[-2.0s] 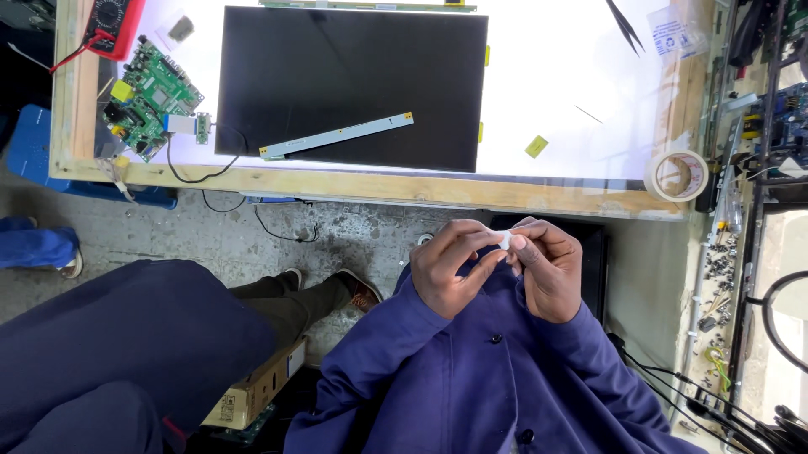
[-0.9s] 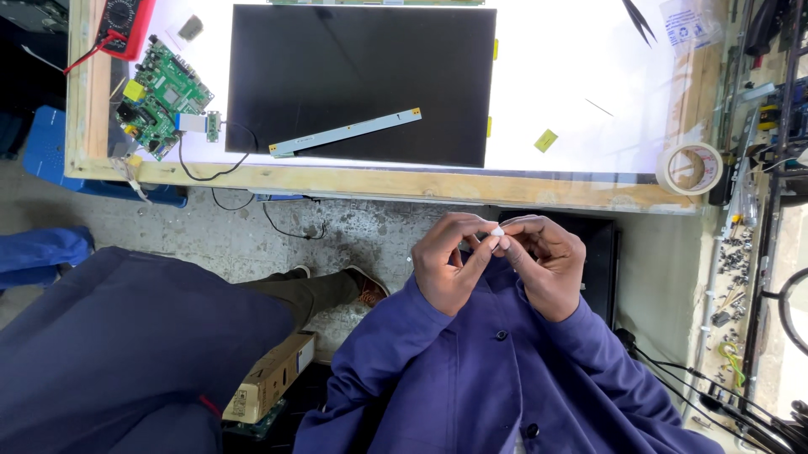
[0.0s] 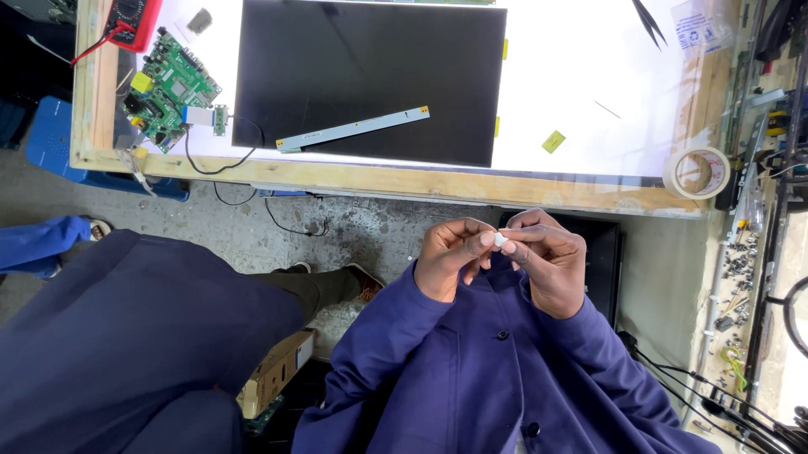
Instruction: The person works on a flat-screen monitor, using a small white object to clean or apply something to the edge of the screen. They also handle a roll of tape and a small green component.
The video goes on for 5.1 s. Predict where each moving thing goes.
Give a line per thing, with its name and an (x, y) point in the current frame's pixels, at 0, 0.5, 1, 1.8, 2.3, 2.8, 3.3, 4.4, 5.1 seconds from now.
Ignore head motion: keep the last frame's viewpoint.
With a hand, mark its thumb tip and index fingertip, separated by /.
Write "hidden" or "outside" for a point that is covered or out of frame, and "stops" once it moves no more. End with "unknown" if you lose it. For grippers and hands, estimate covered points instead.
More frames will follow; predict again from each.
small white tissue wad: (500, 238) (487, 236) (459, 245) (452, 262) (423, 309) (380, 406) outside outside outside
left hand: (494, 236)/(496, 237) (476, 235)/(480, 228) (447, 248)/(449, 246) (432, 263)/(434, 258) (403, 324)/(397, 315) (373, 452)/(363, 446) outside outside outside
right hand: (501, 243)/(504, 232) (485, 240)/(492, 233) (465, 249)/(466, 238) (460, 256)/(456, 255) (439, 282)/(437, 286) (383, 375)/(387, 375) outside outside outside

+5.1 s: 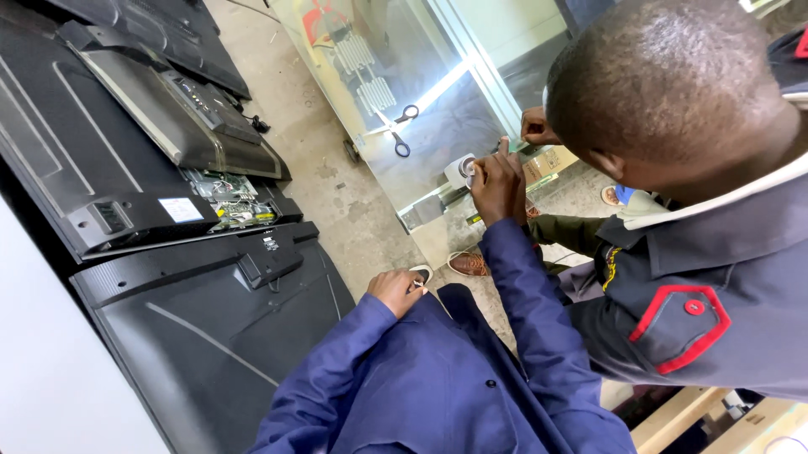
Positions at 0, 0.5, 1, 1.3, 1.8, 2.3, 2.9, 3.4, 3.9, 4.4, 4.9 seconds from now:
small white tissue wad: (471, 165) (471, 166) (474, 207) (552, 377) outside outside outside outside outside stops
left hand: (423, 291)/(423, 283) (425, 293)/(424, 285) (440, 307)/(437, 300) (474, 362)/(473, 355) outside outside outside stops
right hand: (476, 168)/(478, 165) (477, 168)/(480, 167) (477, 207)/(477, 204) (555, 378)/(551, 376) outside outside outside outside outside stops

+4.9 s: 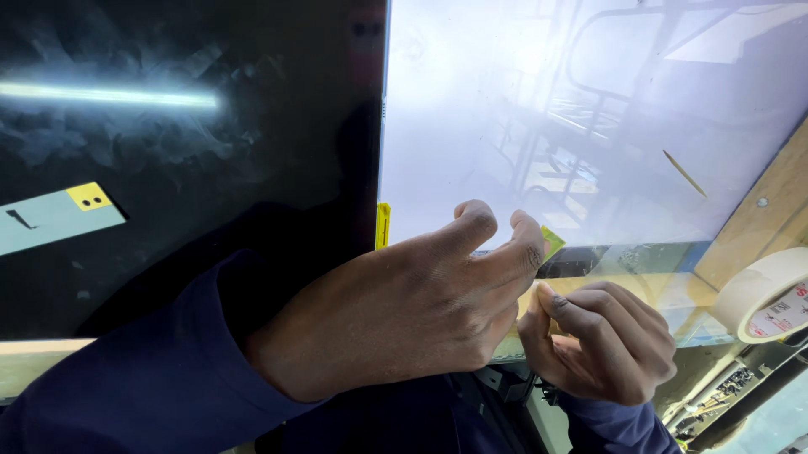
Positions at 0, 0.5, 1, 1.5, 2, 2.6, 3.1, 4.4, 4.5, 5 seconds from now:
left hand: (502, 271)/(455, 276) (516, 271)/(476, 268) (518, 274)/(464, 274) (519, 277)/(453, 283) (518, 279)/(452, 290) (519, 280)/(456, 293) (521, 274)/(454, 288) (520, 275)/(450, 290) (525, 276)/(452, 292) (522, 271)/(485, 264)
right hand: (542, 287)/(542, 295) (545, 282)/(544, 294) (546, 284)/(540, 294) (544, 285)/(541, 294) (543, 286)/(540, 298) (536, 286)/(544, 295) (538, 285)/(543, 299) (539, 278)/(543, 296) (547, 282)/(545, 295) (557, 275)/(563, 290)

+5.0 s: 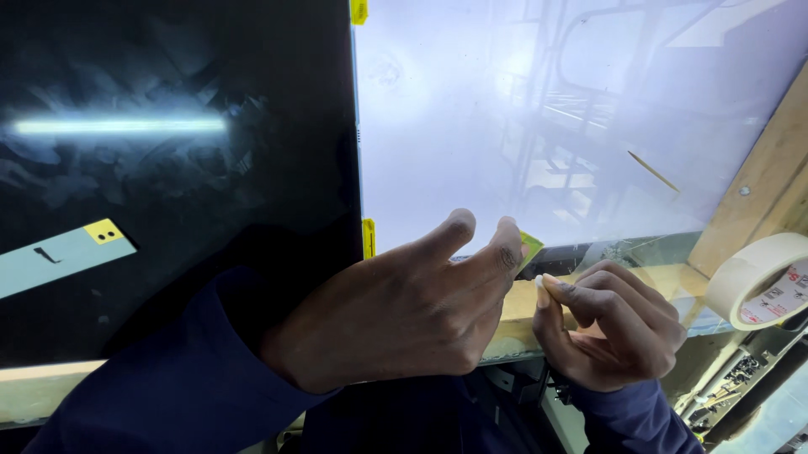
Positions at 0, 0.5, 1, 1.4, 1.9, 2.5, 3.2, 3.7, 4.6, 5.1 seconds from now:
small white tissue wad: (539, 280) (527, 272) (526, 270) (527, 273) (525, 270) (526, 278) (525, 286) (527, 279) (528, 266) (527, 265)
left hand: (502, 276)/(470, 271) (500, 286)/(439, 296) (497, 281)/(430, 314) (500, 284)/(434, 312) (504, 285)/(440, 298) (504, 285)/(435, 303) (492, 280)/(425, 307) (495, 280)/(427, 309) (506, 285)/(474, 266) (503, 287)/(472, 272)
right hand: (544, 277)/(551, 290) (529, 275)/(534, 282) (526, 277)/(534, 283) (541, 271)/(539, 286) (533, 268)/(534, 277) (536, 276)/(536, 289) (526, 286)/(530, 298) (534, 277)/(533, 285) (536, 264)/(536, 274) (542, 269)/(543, 278)

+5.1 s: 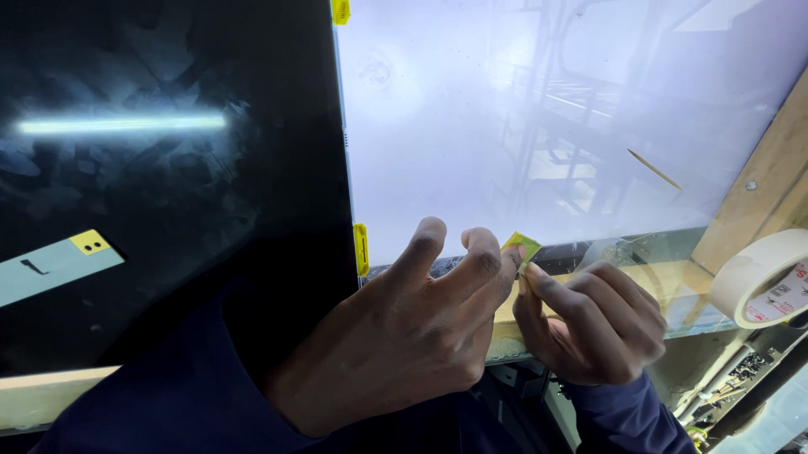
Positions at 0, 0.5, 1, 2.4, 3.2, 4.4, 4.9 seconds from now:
small white tissue wad: (524, 267) (531, 270) (546, 268) (532, 254) (537, 251) stops
left hand: (497, 292)/(466, 276) (493, 283)/(451, 292) (486, 283)/(502, 249) (494, 282)/(479, 255) (494, 273)/(466, 271) (494, 270)/(458, 275) (489, 272)/(456, 277)
right hand: (539, 272)/(539, 282) (545, 266)/(539, 274) (552, 264)/(562, 275) (541, 254)/(541, 263) (553, 252)/(555, 266) (543, 247)/(552, 262) (555, 246)/(560, 270)

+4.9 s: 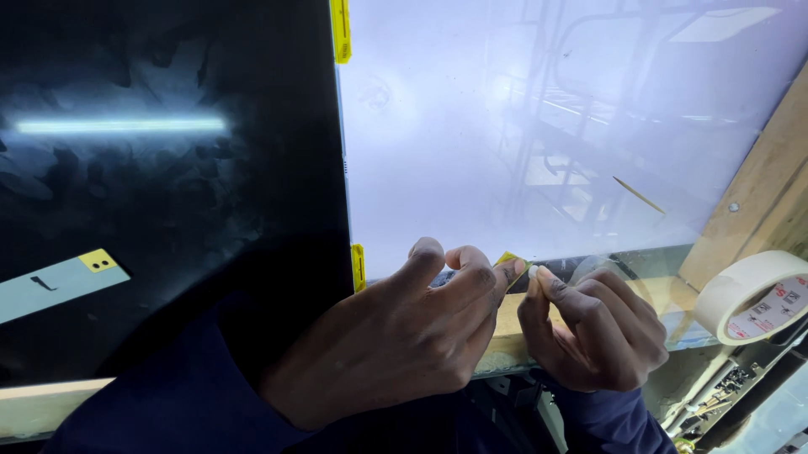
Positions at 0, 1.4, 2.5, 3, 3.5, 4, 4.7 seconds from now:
small white tissue wad: (533, 271) (521, 278) (506, 305) (506, 305) (515, 288) (524, 276) (528, 268)
left hand: (480, 292)/(449, 295) (492, 301)/(514, 261) (489, 295)/(519, 260) (486, 294)/(516, 261) (485, 297)/(515, 262) (483, 295)/(513, 262) (480, 296)/(496, 274)
right hand: (545, 265)/(549, 288) (534, 281)/(533, 288) (513, 310)/(514, 314) (509, 304)/(519, 324) (529, 288)/(524, 295) (532, 276)/(533, 288) (544, 261)/(545, 290)

